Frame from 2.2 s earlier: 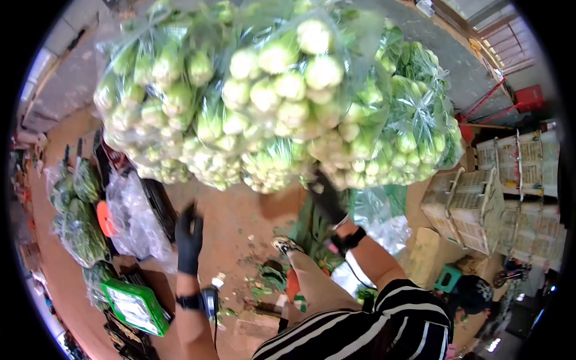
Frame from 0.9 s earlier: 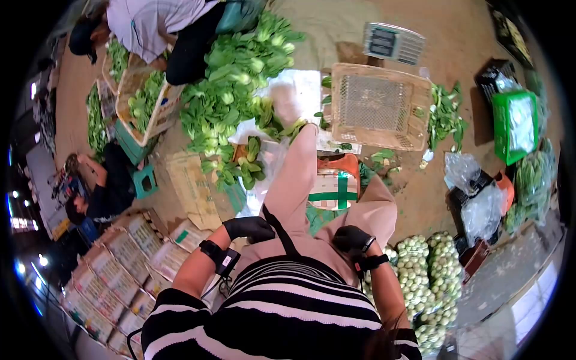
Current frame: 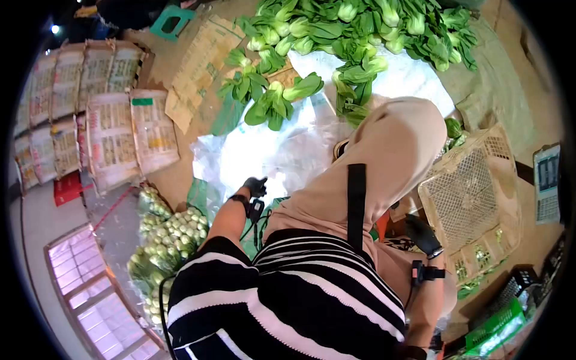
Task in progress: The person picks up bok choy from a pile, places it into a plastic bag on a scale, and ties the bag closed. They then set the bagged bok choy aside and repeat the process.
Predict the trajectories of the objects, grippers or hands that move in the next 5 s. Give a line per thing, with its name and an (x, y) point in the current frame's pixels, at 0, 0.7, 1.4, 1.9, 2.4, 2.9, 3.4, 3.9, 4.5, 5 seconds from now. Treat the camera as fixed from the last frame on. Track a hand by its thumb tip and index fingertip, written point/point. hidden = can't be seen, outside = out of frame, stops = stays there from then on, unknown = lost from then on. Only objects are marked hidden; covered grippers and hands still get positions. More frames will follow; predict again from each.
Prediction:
clear plastic bag: hidden (297, 141) (286, 176) (401, 104) (451, 193) (441, 179) (452, 219) (453, 290) (461, 285) (422, 263)
stack of clear plastic bags: (265, 153) (265, 153) (238, 166) (215, 155) (220, 164) (303, 225) stops
beige plastic crate: (470, 200) (470, 200) (470, 200) (470, 200) (470, 200) (470, 200) (470, 200) (470, 200) (470, 200) (483, 227)
left hand: (266, 180)/(262, 186) (293, 152)/(294, 153) (270, 180)/(271, 166) (154, 133)/(163, 130) (194, 165)/(201, 162) (219, 173)/(215, 179) (427, 182)/(449, 176) (426, 302)/(436, 293) (487, 268)/(485, 259) (424, 260)/(451, 261)
right hand: (407, 228)/(406, 213) (426, 214)/(435, 197) (265, 165)/(278, 168) (499, 208)/(511, 179) (495, 250)/(505, 227) (494, 238)/(500, 214) (417, 302)/(427, 321) (424, 320)/(451, 326) (469, 324)/(486, 310) (491, 276)/(489, 265)

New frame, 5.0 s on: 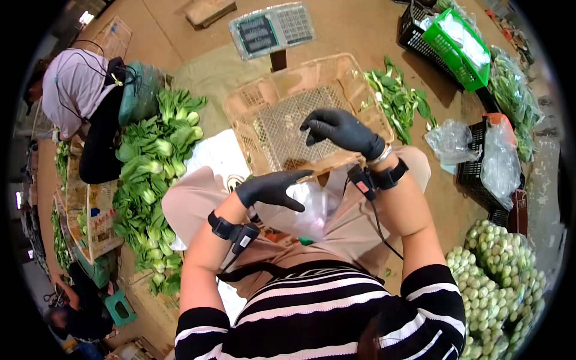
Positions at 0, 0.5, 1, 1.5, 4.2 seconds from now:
clear plastic bag: (304, 207) (314, 207) (277, 174) (284, 176) (252, 156)
left hand: (299, 206)/(314, 170) (302, 211)/(301, 207) (260, 169)/(262, 159) (267, 169)/(264, 156) (168, 173)/(168, 170)
right hand: (311, 123)/(306, 126) (322, 146)/(320, 140) (297, 146)/(302, 115) (306, 154)/(310, 150) (356, 113)/(349, 114)

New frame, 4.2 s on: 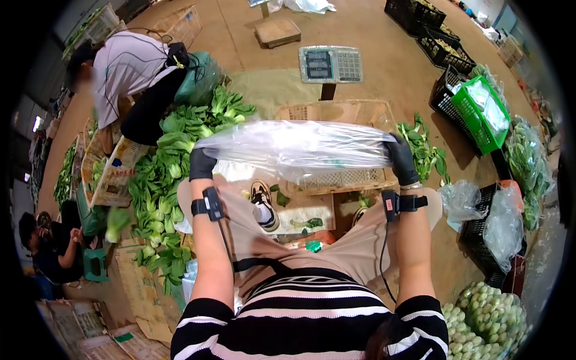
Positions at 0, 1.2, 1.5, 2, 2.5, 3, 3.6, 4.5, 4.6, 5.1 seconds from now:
clear plastic bag: (297, 148) (343, 109) (361, 141) (354, 142) (339, 139) (336, 148) (332, 151) (322, 135) stops
left hand: (216, 144)/(217, 142) (277, 137)/(279, 132) (311, 126)/(313, 121) (318, 118)/(322, 116) (345, 141)/(346, 141) (319, 156)/(317, 144) (307, 158)/(309, 138) (224, 247)/(219, 245) (234, 233)/(231, 231) (236, 186)/(233, 187)
right hand: (383, 137)/(377, 137) (408, 134)/(408, 130) (416, 106)/(424, 81) (356, 149)/(355, 139) (359, 158)/(360, 153) (368, 141)/(368, 135) (356, 157)/(354, 143) (276, 157)/(269, 148) (272, 163)/(267, 157) (227, 146)/(228, 148)

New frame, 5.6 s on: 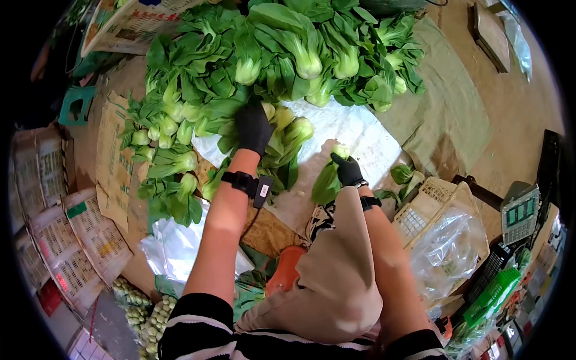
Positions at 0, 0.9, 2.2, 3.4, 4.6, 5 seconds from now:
bunch of bok choy: (288, 144) (294, 150) (441, 289) (448, 257) stops
bunch of bok choy: hidden hidden hidden hidden (259, 156) (341, 187)
left hand: (274, 115)/(257, 103) (293, 127)/(289, 115) (455, 292)/(451, 285) (393, 244)/(401, 230) (297, 164)/(302, 148) (331, 180)/(333, 173)
right hand: (333, 152)/(333, 153) (313, 136)/(314, 128) (439, 281)/(439, 276) (460, 289)/(467, 281) (415, 246)/(407, 227) (333, 180)/(338, 155)

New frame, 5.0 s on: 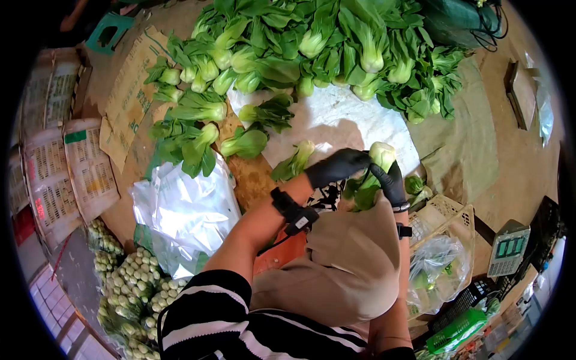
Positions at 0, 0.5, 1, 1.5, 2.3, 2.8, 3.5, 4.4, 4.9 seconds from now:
bunch of bok choy: (373, 173) (352, 152) (352, 148) (352, 143) (356, 143) (350, 137) (395, 141) (431, 315) (424, 255)
left hand: (367, 164)/(368, 160) (351, 140)/(354, 131) (252, 108)/(244, 116) (344, 127)/(336, 107) (261, 130)/(258, 123) (344, 130)/(340, 112) (304, 104)/(331, 100) (433, 307)/(437, 305) (412, 246)/(408, 247)
right hand: (371, 163)/(378, 144) (361, 133)/(357, 130) (348, 137)/(371, 125) (355, 136)/(362, 131) (361, 133)/(369, 130) (357, 131)/(390, 133) (435, 169)/(448, 121) (447, 302)/(447, 290) (431, 242)/(439, 226)

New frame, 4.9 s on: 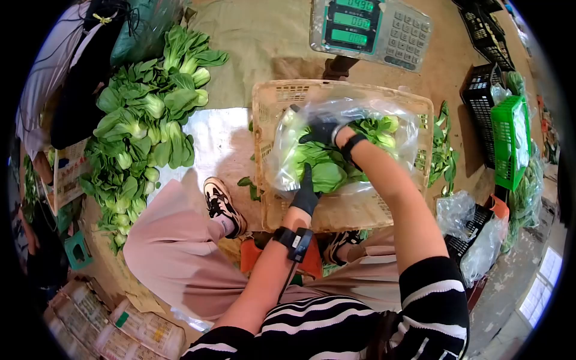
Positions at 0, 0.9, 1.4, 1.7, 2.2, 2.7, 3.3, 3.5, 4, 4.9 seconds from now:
clear plastic bag: (347, 146) (338, 149) (368, 141) stops
bunch of bok choy: (313, 157) (308, 133) stops
bunch of bok choy: hidden (140, 132) (179, 109) (206, 114) (205, 98) (194, 112) (204, 116) (211, 120) (210, 127) (334, 222)
left hand: (307, 162)/(315, 164) (126, 154)/(128, 138) (193, 97)/(193, 93) (192, 94)/(198, 88) (195, 86)/(200, 74) (185, 66)/(182, 62) (197, 113)/(198, 100) (190, 125)/(170, 121) (197, 124)/(196, 120) (340, 202)/(341, 199)
right hand: (303, 142)/(303, 120) (310, 171)/(312, 158) (195, 111)/(197, 108) (202, 92)/(207, 91) (192, 84)/(206, 70) (181, 99)/(199, 77) (192, 110)/(199, 80) (196, 110)/(206, 82) (205, 118)/(216, 94) (385, 224)/(373, 195)

